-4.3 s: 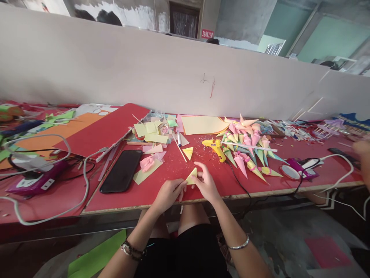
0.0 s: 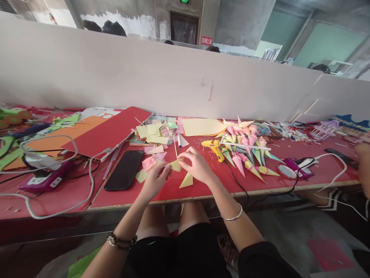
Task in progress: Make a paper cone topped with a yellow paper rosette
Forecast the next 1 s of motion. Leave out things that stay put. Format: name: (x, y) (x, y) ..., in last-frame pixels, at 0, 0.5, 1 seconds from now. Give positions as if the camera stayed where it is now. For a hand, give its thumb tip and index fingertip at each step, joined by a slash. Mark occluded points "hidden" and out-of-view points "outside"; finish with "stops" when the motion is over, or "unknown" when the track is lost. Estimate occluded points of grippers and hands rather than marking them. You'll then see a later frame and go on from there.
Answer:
small yellow paper triangle: (176, 165) (184, 164) hidden
left hand: (171, 165)/(170, 176) (179, 172)/(178, 169) (184, 179)/(182, 182)
right hand: (180, 162)/(177, 159) (188, 162)/(189, 170) (199, 167)/(196, 167)

